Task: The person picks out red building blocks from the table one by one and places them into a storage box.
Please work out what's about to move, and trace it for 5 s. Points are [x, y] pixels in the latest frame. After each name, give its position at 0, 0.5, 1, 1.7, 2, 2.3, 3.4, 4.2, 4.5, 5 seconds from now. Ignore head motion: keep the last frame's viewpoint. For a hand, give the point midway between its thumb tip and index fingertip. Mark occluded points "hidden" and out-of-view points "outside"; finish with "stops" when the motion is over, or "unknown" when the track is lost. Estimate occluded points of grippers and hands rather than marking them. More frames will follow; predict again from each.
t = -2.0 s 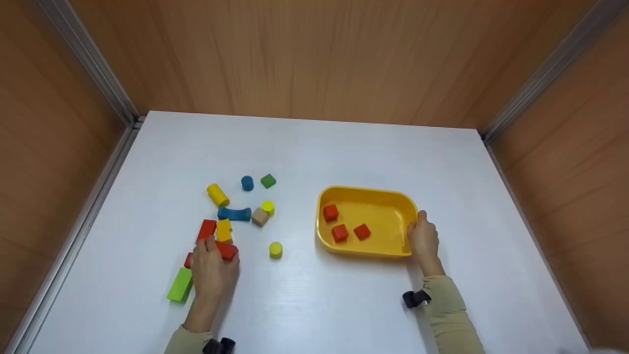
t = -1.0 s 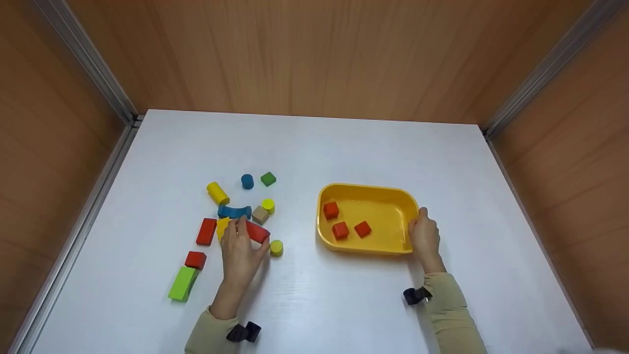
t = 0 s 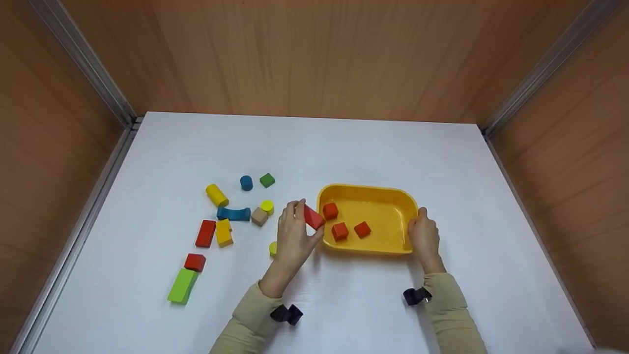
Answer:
long red rectangular block: [312, 216] [336, 210] [350, 207] [362, 207] [364, 210] [364, 212] hidden hidden [354, 211] [354, 211]
left hand: [311, 215] [333, 208] [347, 204] [356, 204] [355, 206] [355, 208] [353, 209] [353, 206] [353, 206] [340, 207]

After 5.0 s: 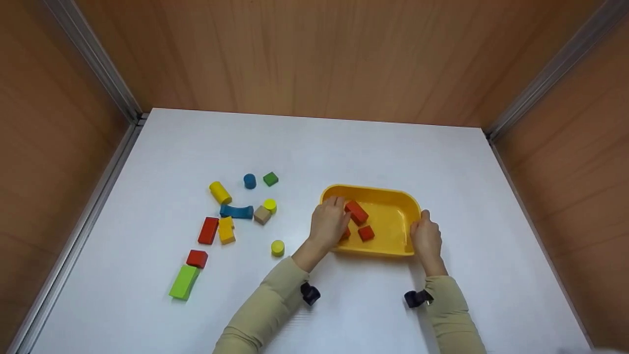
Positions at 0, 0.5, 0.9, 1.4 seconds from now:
left hand: [343, 208] [316, 211] [294, 217] [266, 226]

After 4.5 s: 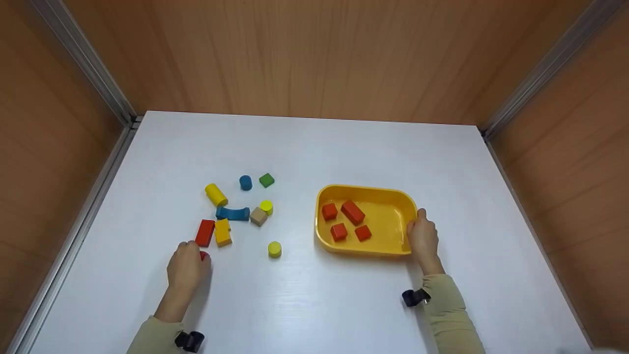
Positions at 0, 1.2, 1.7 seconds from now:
short red block: [202, 256] [239, 242] [259, 235]
left hand: [198, 257] [238, 239] [258, 232]

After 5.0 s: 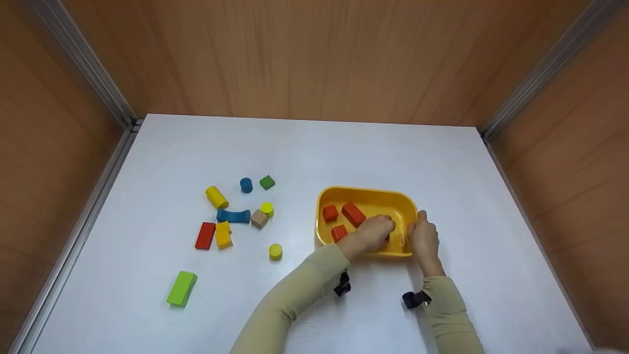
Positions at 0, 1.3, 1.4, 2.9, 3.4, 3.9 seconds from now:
left hand: [384, 235] [384, 241] [384, 240] [357, 218] [328, 213] [289, 216]

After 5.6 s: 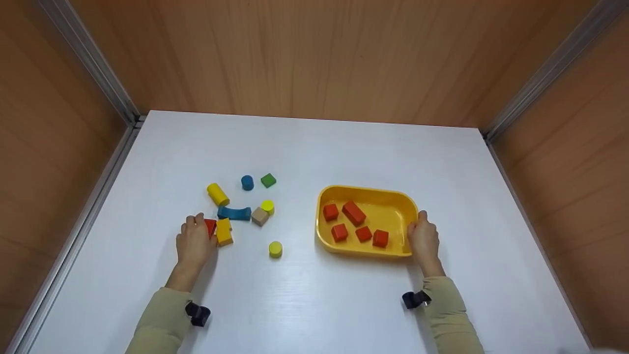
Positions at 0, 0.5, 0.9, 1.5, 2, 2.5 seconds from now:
flat red rectangular block: [209, 228] [209, 228] [208, 228] [206, 227] [211, 225] [235, 220]
left hand: [204, 226] [202, 228] [203, 230] [201, 232] [207, 229] [230, 221]

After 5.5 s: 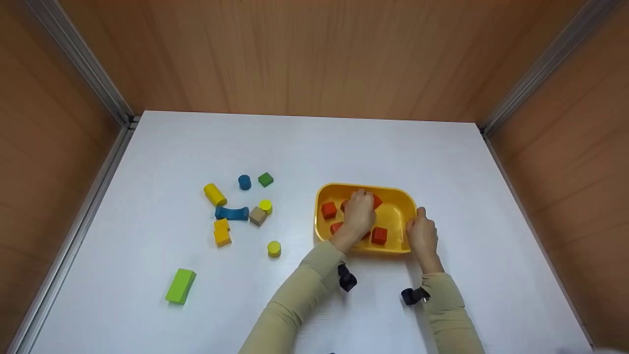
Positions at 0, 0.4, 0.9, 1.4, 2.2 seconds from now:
flat red rectangular block: [376, 202] [385, 206] [388, 211] [385, 213] [383, 212]
left hand: [367, 205] [375, 210] [379, 217] [376, 218] [372, 212]

